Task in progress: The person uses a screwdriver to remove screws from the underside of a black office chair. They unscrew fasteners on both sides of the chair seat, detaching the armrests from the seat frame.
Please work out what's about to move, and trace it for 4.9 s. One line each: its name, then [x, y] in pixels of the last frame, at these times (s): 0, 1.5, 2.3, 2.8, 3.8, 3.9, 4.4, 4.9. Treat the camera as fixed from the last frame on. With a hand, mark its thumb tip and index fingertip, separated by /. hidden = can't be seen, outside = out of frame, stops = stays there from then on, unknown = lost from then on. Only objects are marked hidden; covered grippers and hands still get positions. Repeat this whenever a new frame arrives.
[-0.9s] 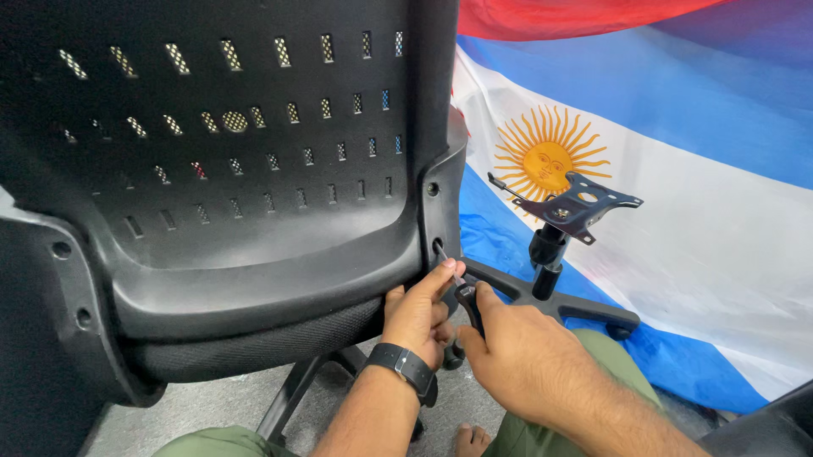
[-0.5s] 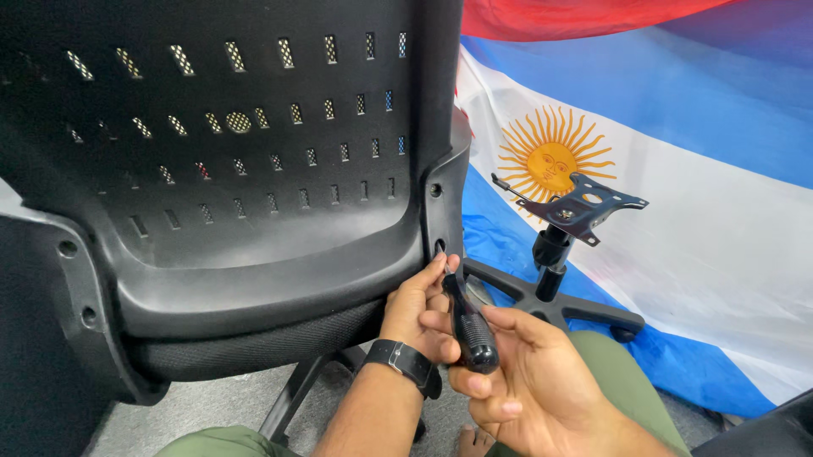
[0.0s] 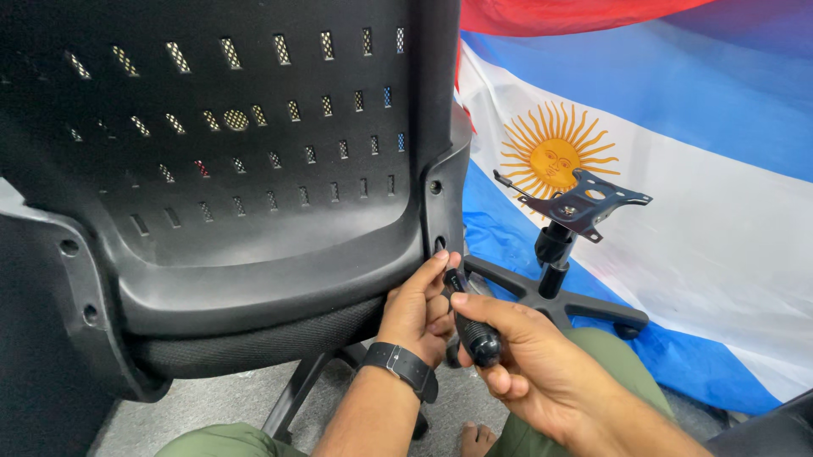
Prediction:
black-handled screwdriver: [471, 320] [454, 333] [461, 323] [453, 327] [465, 319] [464, 320] [461, 320] [456, 327]
right hand: [464, 297]/[464, 321] [431, 311]/[450, 321] [461, 286]/[435, 307] [457, 296]/[422, 309] [481, 304]/[421, 306] [481, 303]/[425, 304] [452, 288]/[442, 306] [457, 293]/[444, 312]

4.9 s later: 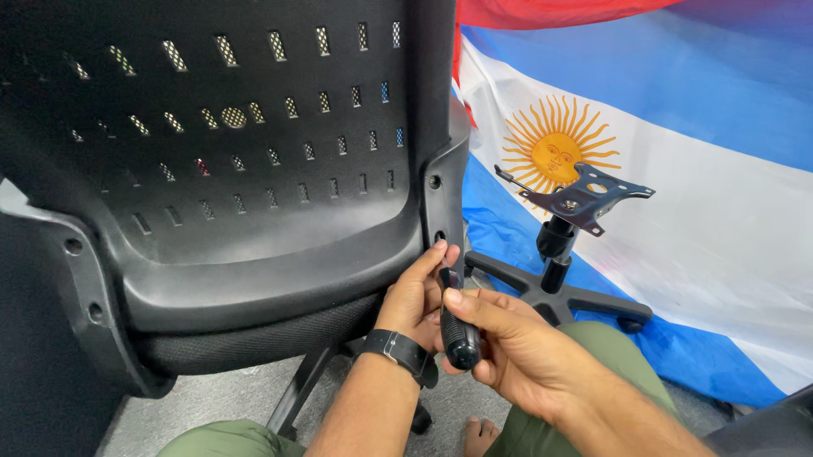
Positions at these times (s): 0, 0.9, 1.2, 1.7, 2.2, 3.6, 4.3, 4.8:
black-handled screwdriver: [457, 324] [464, 319] [469, 321] [465, 312] [471, 318] [469, 320] [474, 325] [497, 286]
right hand: [457, 290]/[445, 309] [458, 298]/[449, 309] [449, 304]/[447, 308] [472, 288]/[451, 297] [479, 286]/[444, 303] [477, 292]/[447, 307] [463, 296]/[459, 312] [515, 276]/[454, 277]

